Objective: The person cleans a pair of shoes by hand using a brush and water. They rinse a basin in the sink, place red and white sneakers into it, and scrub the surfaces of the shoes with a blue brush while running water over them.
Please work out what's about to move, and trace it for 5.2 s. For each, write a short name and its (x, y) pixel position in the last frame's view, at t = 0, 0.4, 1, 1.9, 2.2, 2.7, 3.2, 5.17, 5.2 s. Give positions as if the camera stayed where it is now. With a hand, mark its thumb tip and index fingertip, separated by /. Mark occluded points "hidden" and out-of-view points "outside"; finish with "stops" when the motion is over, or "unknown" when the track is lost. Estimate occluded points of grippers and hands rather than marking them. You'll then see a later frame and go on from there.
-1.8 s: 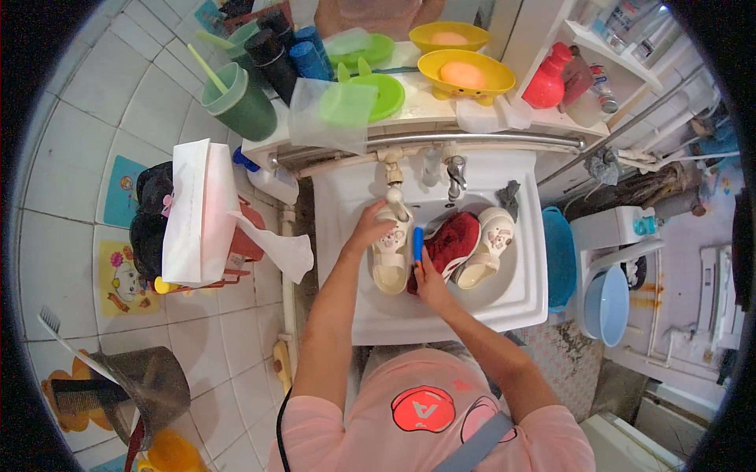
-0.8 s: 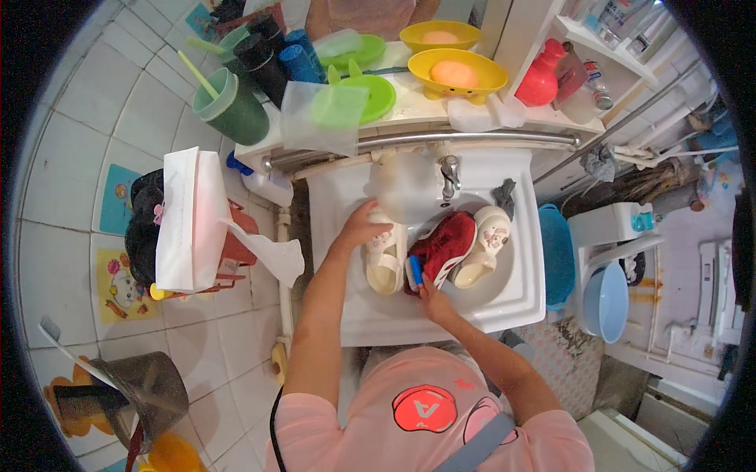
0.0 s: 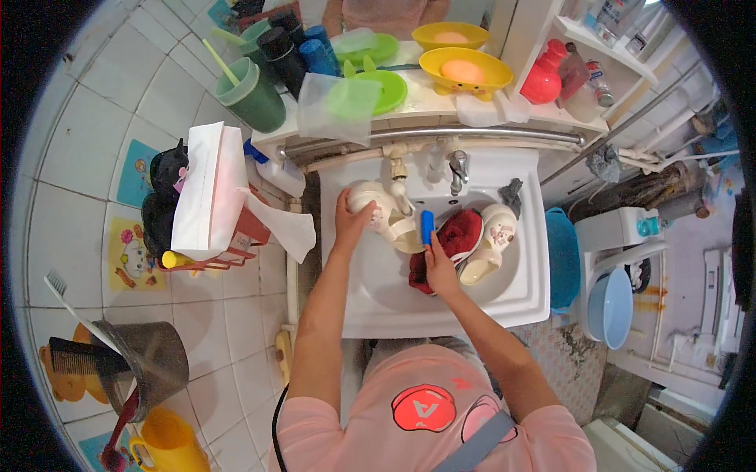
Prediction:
cream clog with cartoon charm: (387, 218) (392, 223) (401, 226) (417, 226) (400, 230) (379, 209) (383, 218) (394, 217) (394, 213)
blue scrub brush: (428, 230) (452, 263) (453, 294) stops
left hand: (375, 203)/(355, 189) (375, 201)/(353, 199) (368, 201)/(367, 221) (380, 214)/(378, 222) (367, 221)/(358, 226) (375, 208)/(344, 191) (360, 212)/(339, 209) (379, 211)/(355, 200) (379, 209)/(353, 198)
right hand: (430, 252)/(435, 235) (463, 280)/(469, 266) (460, 272)/(471, 237) (446, 247)/(461, 212) (434, 252)/(446, 219) (432, 255)/(442, 222) (430, 232)/(439, 215) (438, 249)/(447, 223) (438, 248)/(448, 223)

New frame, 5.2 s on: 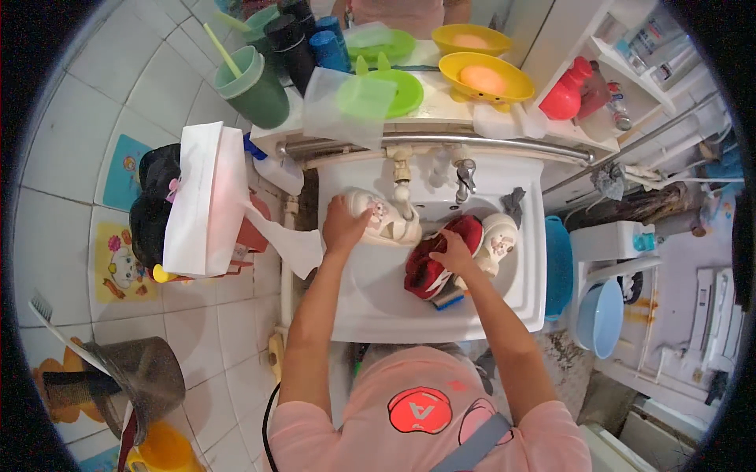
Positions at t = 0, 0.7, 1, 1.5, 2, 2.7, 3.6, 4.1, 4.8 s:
cream clog with cartoon charm: (382, 218) (386, 253) (376, 252) (387, 234) (417, 221) (401, 242) (391, 225) (368, 238) (464, 234)
left hand: (367, 214)/(340, 202) (361, 232)/(338, 229) (369, 234)/(341, 221) (349, 230)/(332, 231) (380, 231)/(379, 229) (367, 242)/(358, 248) (388, 224)/(365, 194) (373, 236)/(350, 208) (500, 265)/(496, 214)
right hand: (427, 253)/(437, 228) (415, 239)/(419, 225) (394, 257)/(400, 231) (431, 229)/(428, 232) (452, 213)/(457, 212) (436, 229)/(436, 223) (425, 236)/(423, 229) (412, 232)/(419, 205) (476, 278)/(492, 239)

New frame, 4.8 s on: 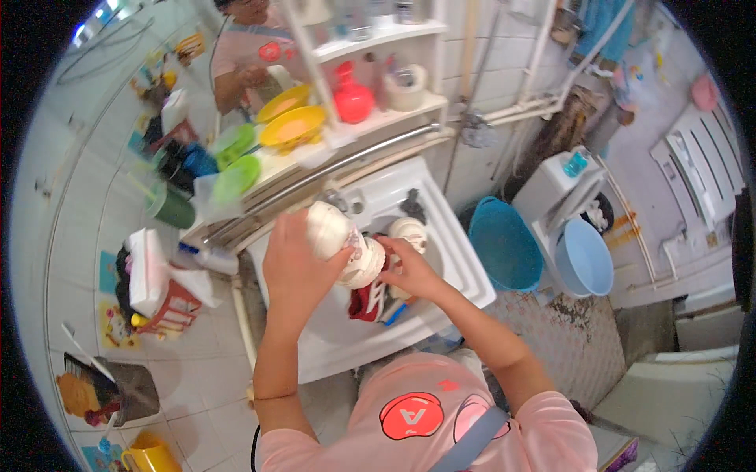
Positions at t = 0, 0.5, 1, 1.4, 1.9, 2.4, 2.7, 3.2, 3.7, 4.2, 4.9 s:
cream clog with cartoon charm: (344, 245) (551, 219) (570, 259) (572, 266) (577, 252) stops
cream clog with cartoon charm: (406, 240) (406, 240) (406, 240) (406, 240) (406, 240) (406, 240) (406, 240) (408, 260) (404, 255) (363, 271) (344, 290)
left hand: (348, 250)/(314, 214) (558, 208)/(536, 184) (572, 250)/(555, 244) (575, 257)/(556, 253) (559, 272)/(554, 255) (560, 250)/(551, 241) (541, 225)/(530, 228) (423, 235)/(419, 220) (402, 263)/(392, 239) (360, 299)/(344, 267) (345, 284)/(324, 276)
right hand: (381, 278)/(382, 241) (576, 234)/(572, 228) (583, 280)/(585, 278) (572, 292)/(575, 289) (559, 292)/(571, 287) (553, 270)/(565, 268) (539, 235)/(549, 229) (438, 233)/(453, 217) (418, 269)/(429, 241) (379, 284)/(380, 250) (369, 296)/(362, 289)

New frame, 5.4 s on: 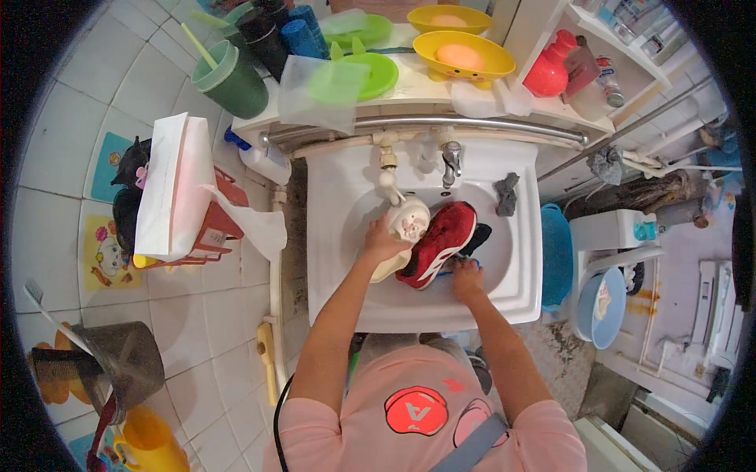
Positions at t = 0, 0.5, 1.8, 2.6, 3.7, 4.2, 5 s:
blue scrub brush: (448, 270) (457, 271) (414, 214) (423, 208) (407, 232) (427, 206) (423, 208)
left hand: (411, 246)/(387, 212) (412, 239)/(383, 213) (422, 247)/(387, 222) (420, 248)/(387, 223) (416, 247)/(388, 224) (419, 248)/(388, 221) (422, 231)/(402, 209)
right hand: (460, 279)/(460, 263) (471, 282)/(475, 278) (424, 242)/(421, 219) (430, 233)/(431, 214) (428, 251)/(420, 232) (428, 233)/(427, 213) (436, 222)/(437, 208)

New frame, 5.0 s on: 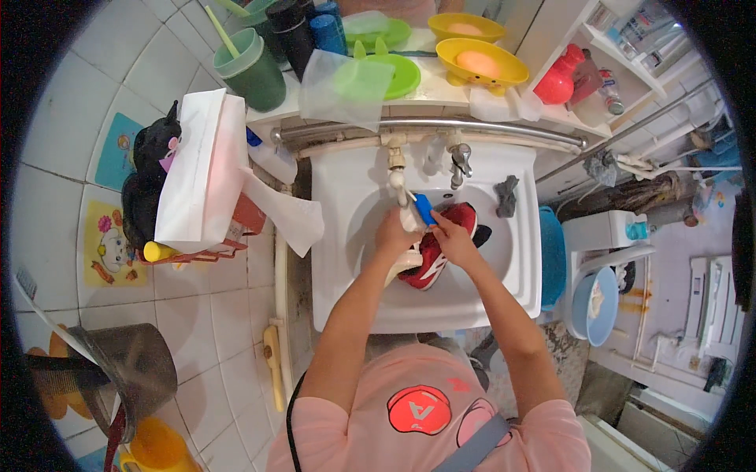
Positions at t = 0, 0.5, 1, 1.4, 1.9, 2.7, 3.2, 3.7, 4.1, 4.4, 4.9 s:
cream clog with cartoon charm: (405, 240) (407, 239) (401, 243) (397, 246) (397, 245) (391, 242) stops
blue scrub brush: (424, 210) (424, 205) (424, 206) (426, 214) (424, 221) (419, 237) (419, 235) (415, 228) (416, 239) (419, 241) (420, 228)
left hand: (422, 233)/(402, 212) (422, 234)/(404, 208) (420, 230)/(402, 204) (412, 227)/(398, 205) (407, 225)/(390, 206) (402, 221)/(386, 204) (398, 222)/(382, 207) (393, 221)/(379, 202) (393, 220)/(380, 195) (391, 220)/(386, 195) (396, 220)/(390, 202)
right hand: (438, 223)/(437, 209) (437, 218)/(437, 207) (437, 222)/(436, 209) (435, 235)/(437, 216) (428, 243)/(432, 223) (426, 262)/(427, 239) (427, 259)/(430, 236) (427, 253)/(428, 231) (421, 259)/(425, 239) (426, 262)/(426, 244) (429, 252)/(430, 231)

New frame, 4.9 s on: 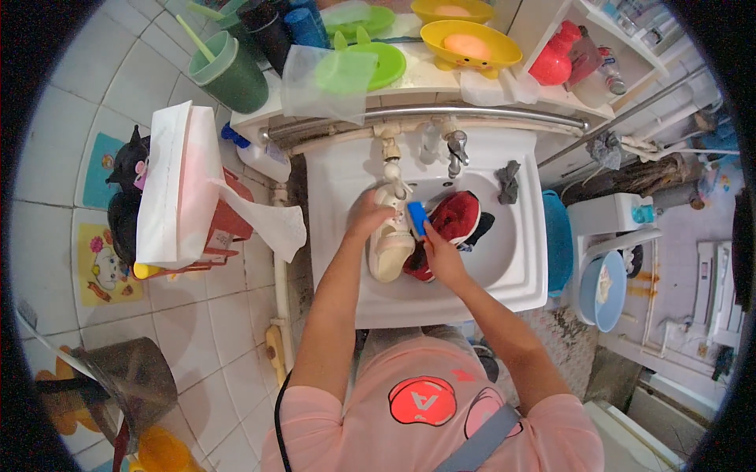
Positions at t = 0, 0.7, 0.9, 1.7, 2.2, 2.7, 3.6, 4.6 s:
blue scrub brush: (418, 219) (425, 192) (438, 202) (433, 215) (413, 214) (419, 228) (424, 226) (413, 217)
left hand: (394, 213)/(387, 194) (401, 219)/(389, 186) (404, 219)/(392, 185) (391, 216)/(386, 182) (396, 204)/(379, 184) (393, 203)/(377, 183) (396, 208)/(385, 183) (385, 211)/(374, 184)
right hand: (429, 244)/(429, 222) (435, 210)/(433, 196) (438, 212)/(439, 202) (431, 227)/(434, 212) (420, 240)/(424, 221) (420, 250)/(424, 228) (426, 245)/(431, 228) (417, 239)/(420, 228)

